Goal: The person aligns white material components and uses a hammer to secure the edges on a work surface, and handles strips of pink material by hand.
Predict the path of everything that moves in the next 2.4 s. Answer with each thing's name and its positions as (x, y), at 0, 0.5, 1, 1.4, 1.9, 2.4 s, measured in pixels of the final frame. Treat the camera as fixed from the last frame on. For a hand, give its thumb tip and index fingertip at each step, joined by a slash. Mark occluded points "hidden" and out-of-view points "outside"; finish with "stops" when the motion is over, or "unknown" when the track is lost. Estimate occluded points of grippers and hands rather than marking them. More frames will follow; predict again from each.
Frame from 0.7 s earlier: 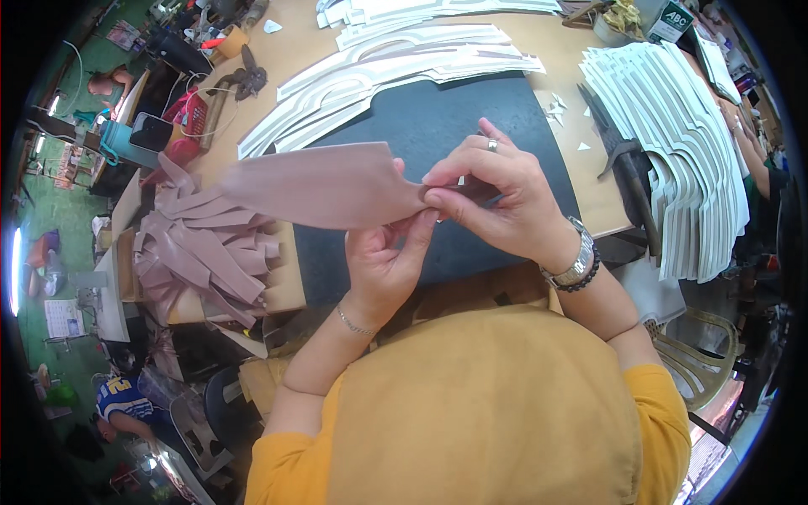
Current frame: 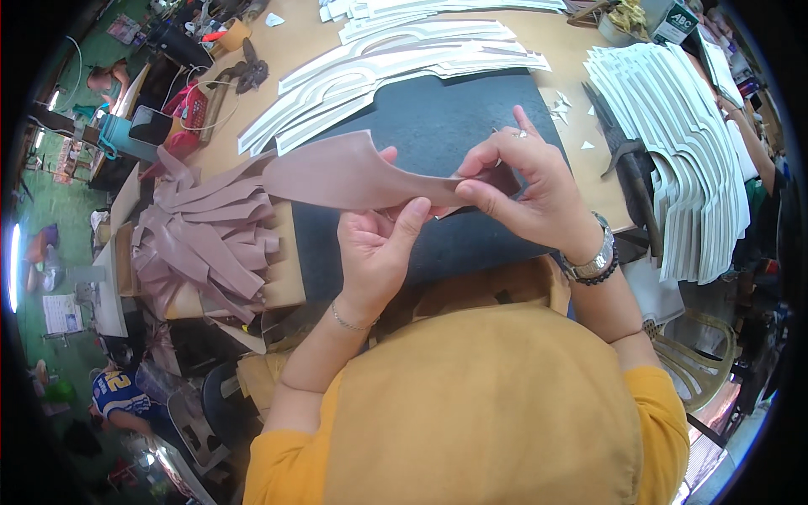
pink leather strip with white backing: (410, 188) (427, 190) (426, 201) (417, 199) (415, 200) (425, 194)
left hand: (420, 201)/(384, 146) (407, 221)/(395, 204) (405, 246)/(394, 220) (379, 195)/(394, 176) (392, 202)/(412, 180) (423, 216)/(439, 189)
right hand: (467, 187)/(472, 178) (476, 188)/(466, 190) (469, 191)/(464, 193) (462, 192)/(466, 188) (442, 207)/(443, 188) (455, 211)/(452, 201)

